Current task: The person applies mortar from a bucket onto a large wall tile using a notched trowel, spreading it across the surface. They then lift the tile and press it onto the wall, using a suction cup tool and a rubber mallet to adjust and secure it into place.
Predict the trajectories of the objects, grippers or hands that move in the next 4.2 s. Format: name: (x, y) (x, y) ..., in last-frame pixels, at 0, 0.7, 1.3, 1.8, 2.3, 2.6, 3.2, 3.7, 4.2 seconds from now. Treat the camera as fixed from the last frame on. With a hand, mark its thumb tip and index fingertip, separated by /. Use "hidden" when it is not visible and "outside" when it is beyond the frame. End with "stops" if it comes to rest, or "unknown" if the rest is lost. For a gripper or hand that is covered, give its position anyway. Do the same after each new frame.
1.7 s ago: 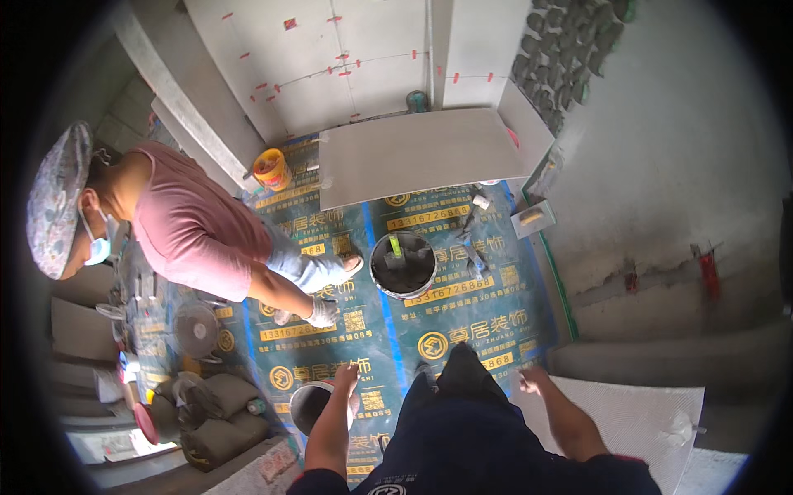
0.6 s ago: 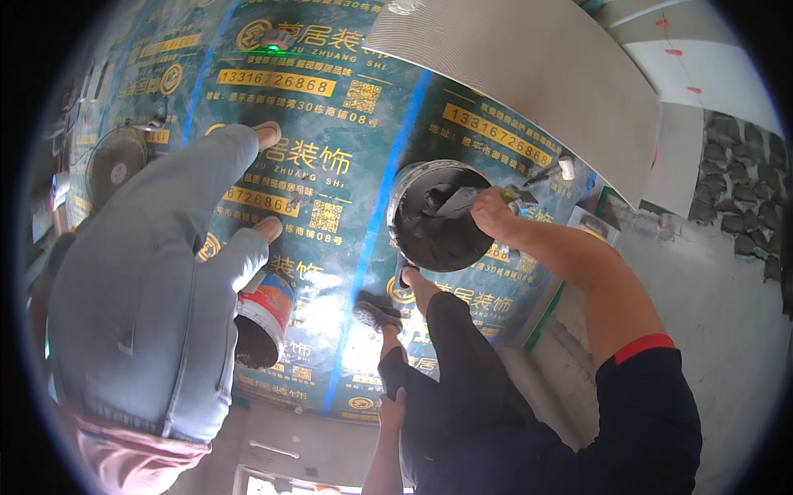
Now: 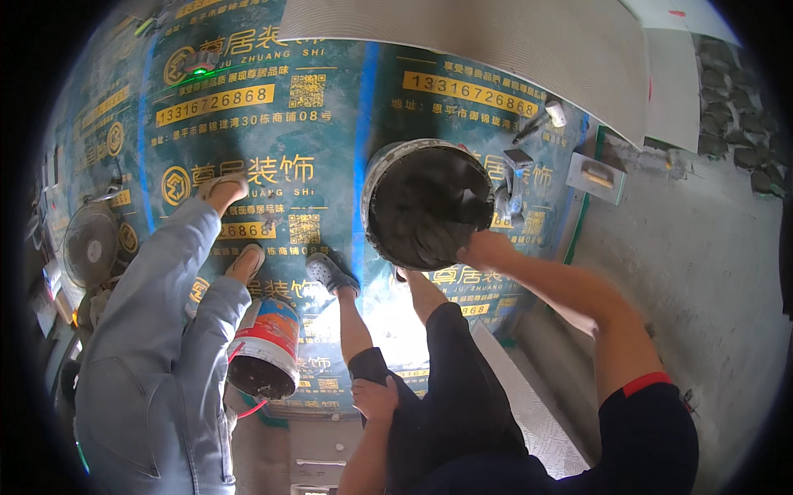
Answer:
green-handled mortar trowel: (456, 243) (418, 232) (438, 230) (535, 2) (533, 157) (470, 200) (412, 220) (422, 224) (500, 222)
left hand: (387, 379)/(353, 383) (345, 367)/(314, 364) (365, 367)/(333, 366) (377, 361)/(340, 361) (373, 369)/(338, 368) (356, 376)/(326, 374) (347, 376)/(317, 371) (348, 371)/(319, 367) (357, 366)/(324, 364)
right hand: (463, 252)/(479, 253) (434, 237)/(442, 245) (460, 249)/(463, 258) (541, 24)/(558, 36) (519, 205)/(537, 199) (483, 231)/(486, 225) (395, 233)/(404, 234) (425, 264)/(430, 260) (499, 276)/(498, 274)

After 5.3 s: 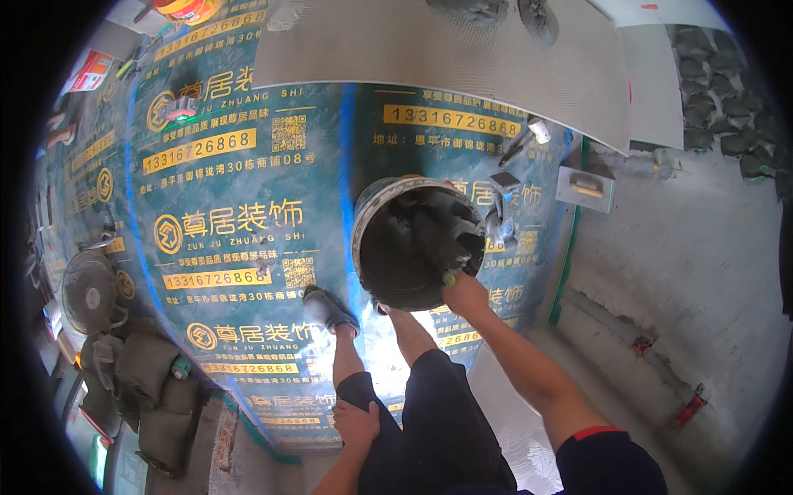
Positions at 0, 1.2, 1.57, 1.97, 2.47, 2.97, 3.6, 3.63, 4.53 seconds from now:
green-handled mortar trowel: (446, 255) (534, 178) (578, 73) (536, 38) (574, 82) (437, 43) (598, 85) (603, 96) (439, 15)
left hand: (372, 405)/(340, 406) (306, 372)/(283, 368) (262, 320)/(236, 315) (273, 262)/(242, 238) (267, 189)/(240, 178) (285, 176)/(258, 142) (332, 188)/(285, 160) (339, 182)/(295, 159) (349, 179)/(305, 160)
right hand: (446, 288)/(457, 282) (527, 228)/(518, 231) (544, 85)/(555, 100) (524, 54)/(534, 74) (562, 80)/(563, 97) (438, 56)/(437, 76) (590, 84)/(591, 102) (593, 94)/(591, 111) (455, 26)/(446, 46)

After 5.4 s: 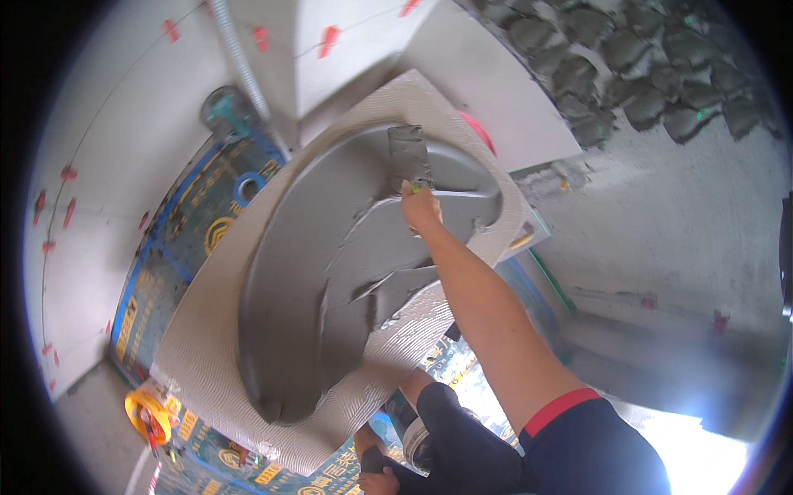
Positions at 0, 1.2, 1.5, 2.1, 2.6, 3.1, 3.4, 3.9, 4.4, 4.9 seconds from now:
green-handled mortar trowel: (411, 168) (495, 235) (506, 235) (506, 258) (513, 223) (545, 234) (508, 215) (392, 166) (462, 178) (543, 230)
left hand: (388, 467)/(375, 472) (376, 466)/(355, 471) (370, 465)/(354, 469) (376, 464)/(358, 470) (373, 463)/(354, 470) (381, 461)/(359, 471) (387, 462)/(366, 472) (398, 462)/(379, 471) stops
right hand: (405, 184)/(418, 199) (506, 258)/(498, 272) (515, 255)/(507, 272) (505, 280)/(507, 288) (522, 242)/(515, 252) (535, 248)/(532, 257) (514, 232)/(500, 244) (409, 177)/(406, 197) (463, 200)/(471, 210) (536, 242)/(537, 247)

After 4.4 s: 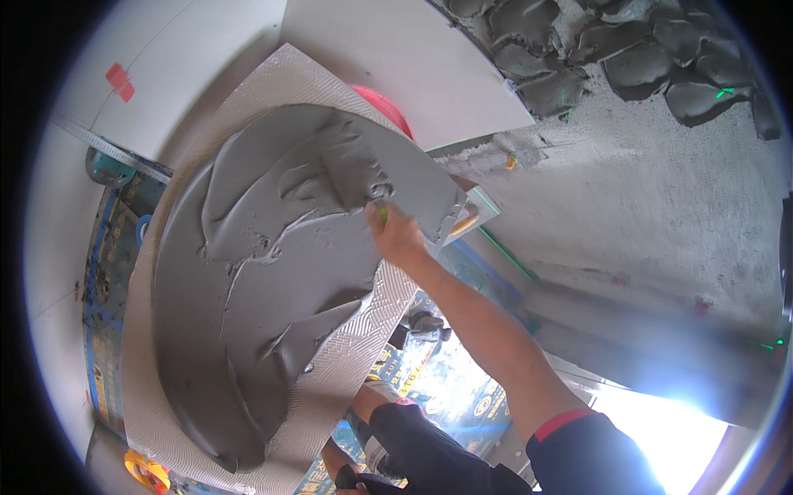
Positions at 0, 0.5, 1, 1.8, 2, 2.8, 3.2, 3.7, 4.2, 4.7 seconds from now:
green-handled mortar trowel: (364, 181) (487, 222) (348, 136) (355, 155) (264, 174) (310, 100) (364, 79) (323, 102) (412, 133) (256, 193)
right hand: (367, 214)/(382, 219) (477, 240)/(480, 242) (374, 161)/(372, 178) (374, 178)/(363, 203) (288, 189)/(292, 217) (317, 121)/(340, 119) (366, 98)/(385, 109) (351, 106)/(351, 118) (417, 157)/(430, 158) (297, 208)/(299, 221)

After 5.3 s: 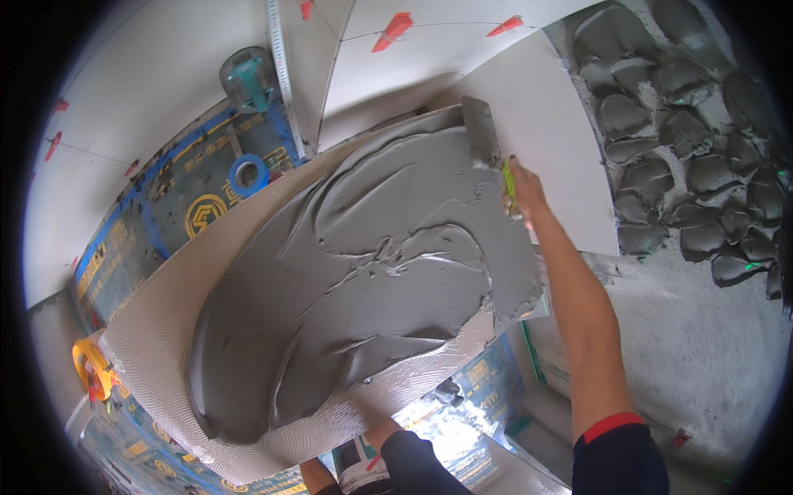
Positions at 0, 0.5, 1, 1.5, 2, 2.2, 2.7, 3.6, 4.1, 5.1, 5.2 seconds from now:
green-handled mortar trowel: (487, 146) (318, 191) (228, 301) (374, 212) (226, 399) (314, 360) (478, 326) (379, 380) (281, 447) (493, 364) (487, 347)
right hand: (510, 167)/(502, 180) (350, 208)/(345, 212) (258, 308)/(265, 292) (392, 240)/(394, 247) (254, 415)/(263, 408) (324, 397)/(344, 387) (488, 350)/(492, 354) (404, 413)/(406, 401) (303, 474)/(311, 463) (480, 389)/(490, 387) (479, 378)/(481, 377)

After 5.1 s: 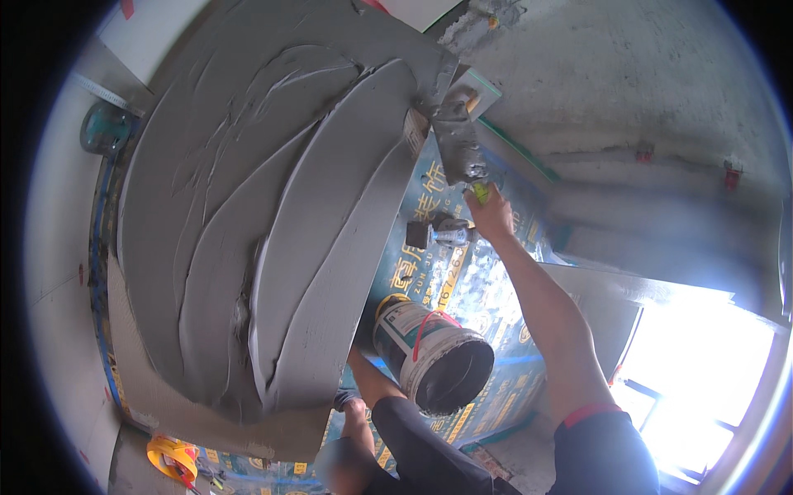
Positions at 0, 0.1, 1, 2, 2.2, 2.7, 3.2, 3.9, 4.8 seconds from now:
green-handled mortar trowel: (463, 158) (441, 143) (356, 122) (310, 306) (317, 301) (333, 389) (425, 244) (311, 387) (278, 411)
left hand: (355, 461)/(341, 466) (355, 460)/(341, 466) (364, 464)/(354, 468) (381, 471)/(365, 472) (388, 474)/(370, 476) (396, 470)/(377, 469) (398, 465)/(380, 465) (407, 464)/(389, 466) (402, 468)/(388, 472)
right hand: (468, 192)/(481, 186) (455, 178)/(462, 180) (386, 129)/(390, 150) (347, 335)/(366, 312) (357, 329)/(367, 311) (371, 411)/(372, 393) (441, 285)/(449, 272) (354, 402)/(353, 381) (308, 407)/(298, 389)

